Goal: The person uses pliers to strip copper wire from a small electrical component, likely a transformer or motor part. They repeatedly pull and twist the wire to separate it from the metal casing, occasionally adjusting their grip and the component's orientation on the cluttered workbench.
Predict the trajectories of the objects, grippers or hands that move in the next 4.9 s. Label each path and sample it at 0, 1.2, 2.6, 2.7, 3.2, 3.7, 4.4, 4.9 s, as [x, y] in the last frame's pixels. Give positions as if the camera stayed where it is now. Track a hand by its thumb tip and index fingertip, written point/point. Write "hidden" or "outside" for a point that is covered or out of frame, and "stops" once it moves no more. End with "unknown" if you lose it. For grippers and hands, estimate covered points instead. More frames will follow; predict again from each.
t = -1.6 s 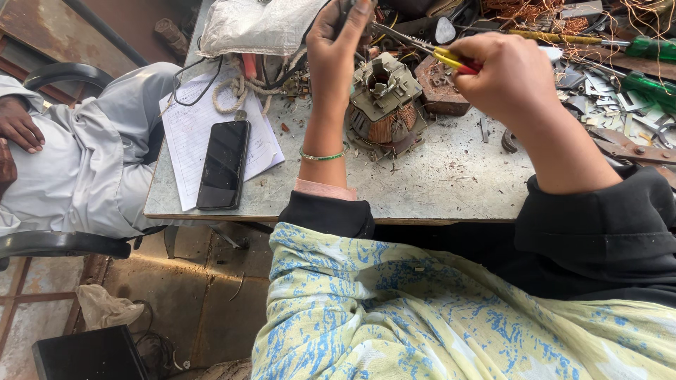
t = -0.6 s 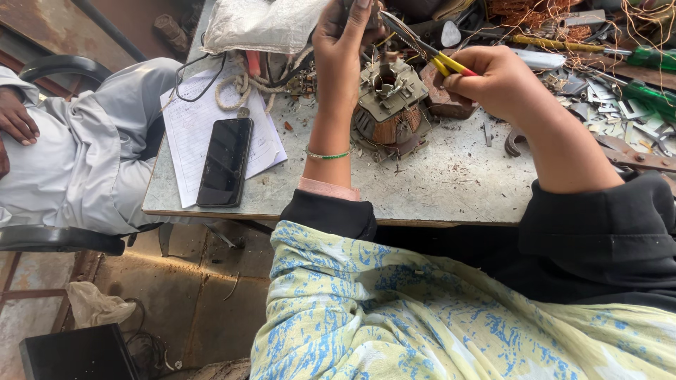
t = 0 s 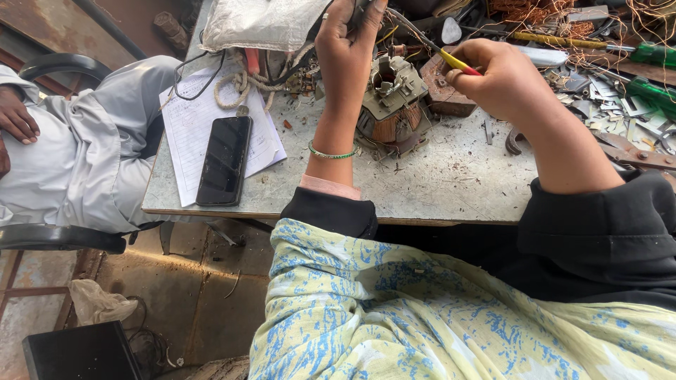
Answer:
small brown electrical component with copper wire: [361, 13] [369, 12] outside outside [373, 7] [378, 4] outside outside
pliers with yellow and red handles: [440, 52] [434, 46] [445, 36] [444, 32] [442, 33] [431, 54] stops
left hand: [379, 5]/outside outside/[376, 5] [377, 6]/outside [380, 7]/outside [374, 5]/[382, 2] [373, 6]/[383, 1] [375, 7]/[384, 3] [379, 9]/outside
right hand: [448, 77]/[452, 62] [442, 74]/[468, 46] [439, 73]/[468, 44] [441, 71]/[468, 41] [457, 54]/[474, 36] [424, 74]/[423, 84] [424, 74]/[427, 83] [419, 71]/[423, 88]

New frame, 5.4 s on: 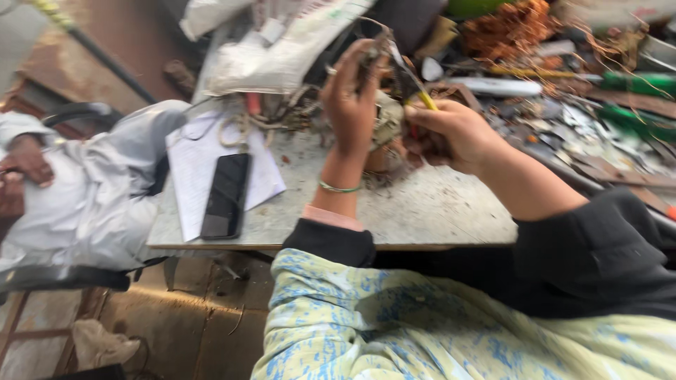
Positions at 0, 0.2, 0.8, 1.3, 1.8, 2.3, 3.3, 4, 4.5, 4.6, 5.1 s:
small brown electrical component with copper wire: [370, 58] [369, 63] [350, 52] [353, 54] [360, 50] [354, 54] [352, 65] [381, 73] [405, 85] [406, 86] [415, 78]
pliers with yellow and red handles: [418, 92] [427, 91] [418, 88] [423, 87] [443, 78] [423, 84] [388, 109] [450, 137] stops
left hand: [380, 65]/[370, 42] [373, 64]/[369, 45] [351, 51]/[356, 47] [360, 55]/[359, 45] [372, 55]/[364, 49] [368, 56]/[360, 50] [357, 60]/[360, 61] [394, 75]/[389, 64] [414, 84]/[403, 71] [418, 85]/[405, 72] [425, 83]/[410, 60]
right hand: [411, 108]/[411, 130] [404, 107]/[408, 128] [413, 106]/[440, 88] [424, 105]/[450, 76] [434, 92]/[450, 78] [453, 84]/[455, 76] [448, 87]/[456, 75] [422, 100]/[429, 93] [428, 88]/[426, 82] stops

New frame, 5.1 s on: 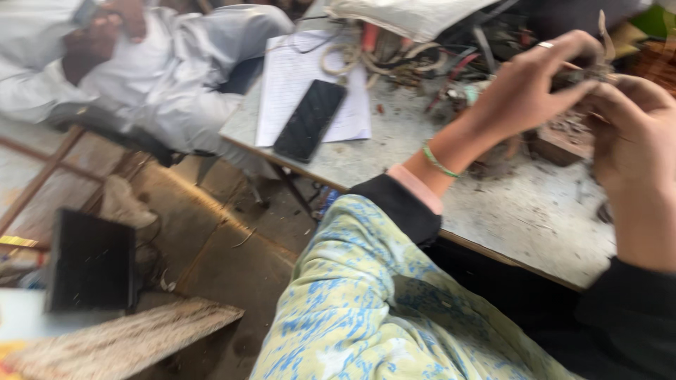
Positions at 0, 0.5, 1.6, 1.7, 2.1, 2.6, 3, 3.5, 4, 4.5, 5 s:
small brown electrical component with copper wire: [584, 74] [573, 73] [583, 58] [584, 57] [581, 53] [574, 55] [579, 52] [570, 53] [566, 50] [550, 37] [551, 36]
left hand: [592, 84]/[593, 51] [589, 82]/[589, 54] [585, 74]/[588, 48] [583, 70]/[586, 44] [577, 61]/[578, 34] [567, 68]/[575, 41] [574, 60]/[581, 34] [567, 63]/[576, 40] [558, 57]/[572, 34] [551, 40]/[560, 26] [549, 44]/[555, 28]
right hand: [601, 92]/[597, 87] [592, 90]/[600, 85] [632, 83]/[627, 80] [626, 88]/[620, 81] [587, 108]/[570, 103] [580, 108]/[567, 101] [580, 106]/[562, 104] [583, 110]/[565, 110] [654, 72]/[654, 63] [648, 147]/outside outside

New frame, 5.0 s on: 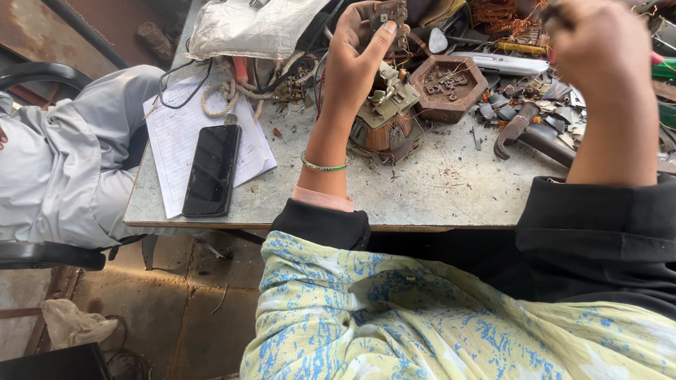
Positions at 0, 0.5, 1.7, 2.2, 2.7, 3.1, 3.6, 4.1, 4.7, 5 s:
small brown electrical component with copper wire: [388, 19] [390, 19] [399, 12] [420, 22] [407, 18] [396, 23] [423, 39] [424, 38] [427, 40] [430, 39]
pliers with yellow and red handles: [558, 47] [536, 31] [454, 86] [453, 86] [438, 98] [442, 131] [448, 152] stops
left hand: [389, 26]/[388, 10] [393, 20]/[390, 1] [402, 27]/[395, 5] [426, 38]/[416, 16] [413, 32]/[401, 14] [405, 28]/[393, 15] [431, 43]/[416, 18] [433, 44]/[420, 14] [435, 42]/[423, 18] [439, 49]/[428, 16]
right hand: [552, 27]/[560, 19] outside [413, 106]/[418, 120] [411, 104]/[420, 118] [406, 129]/[428, 141] [427, 153]/[449, 115] [449, 64]/[448, 39] [450, 61]/[449, 54] [452, 54]/[465, 46] [448, 58]/[460, 43]

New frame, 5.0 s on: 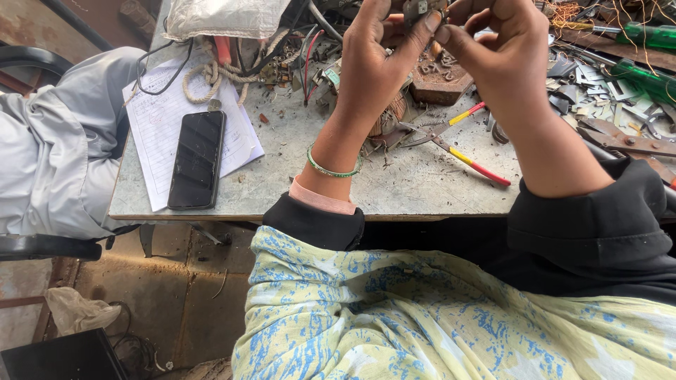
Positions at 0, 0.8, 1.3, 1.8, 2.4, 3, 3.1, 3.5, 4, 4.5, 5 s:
small brown electrical component with copper wire: [423, 13] [421, 15] [421, 13] [421, 10] [410, 12] [425, 18] [426, 19] [433, 16] [416, 13] [407, 13] [381, 0]
left hand: [433, 24]/outside [428, 20]/outside [413, 13]/outside [429, 17]/[417, 10] [422, 15]/[410, 3] [438, 25]/outside [438, 26]/outside [442, 23]/outside [423, 8]/outside [421, 11]/outside outside
right hand: [442, 33]/[456, 15] [453, 31]/[458, 29] [444, 35]/[447, 27] [458, 19]/[454, 21] [451, 46]/[458, 40] [441, 41]/[444, 34] [445, 39]/[448, 33] [454, 29]/[454, 33] [449, 38]/[453, 11] [452, 39]/[448, 31] [446, 162]/[450, 118]

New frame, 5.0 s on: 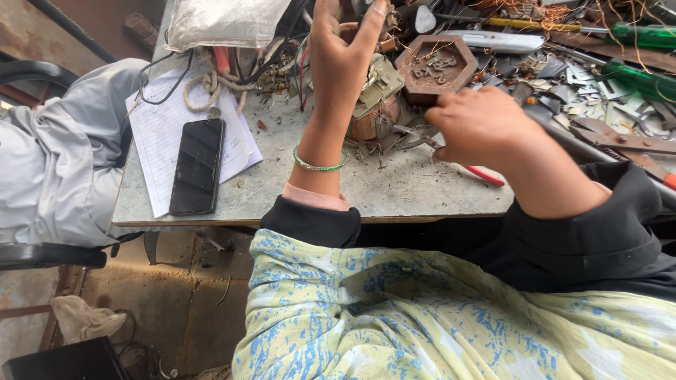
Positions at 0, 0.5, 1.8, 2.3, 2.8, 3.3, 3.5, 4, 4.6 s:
small brown electrical component with copper wire: [369, 11] [367, 5] [386, 2] [381, 3] [376, 1] [371, 1] [375, 2] outside outside
pliers with yellow and red handles: [439, 146] [439, 84] [438, 63] [431, 67] [427, 66] [426, 69] [429, 72] [433, 70] [431, 61]
left hand: [378, 6]/outside [382, 6]/outside [395, 17]/outside [389, 11]/outside [382, 9]/outside [380, 8]/outside [383, 12]/outside [384, 15]/outside [388, 13]/outside
right hand: [439, 164]/[442, 121] [441, 76]/[424, 70] [442, 48]/[425, 64] [419, 58]/[423, 50] [421, 65]/[417, 51] [419, 66]/[413, 51] [421, 66]/[414, 58] [423, 61]/[415, 58] [427, 60]/[421, 56]

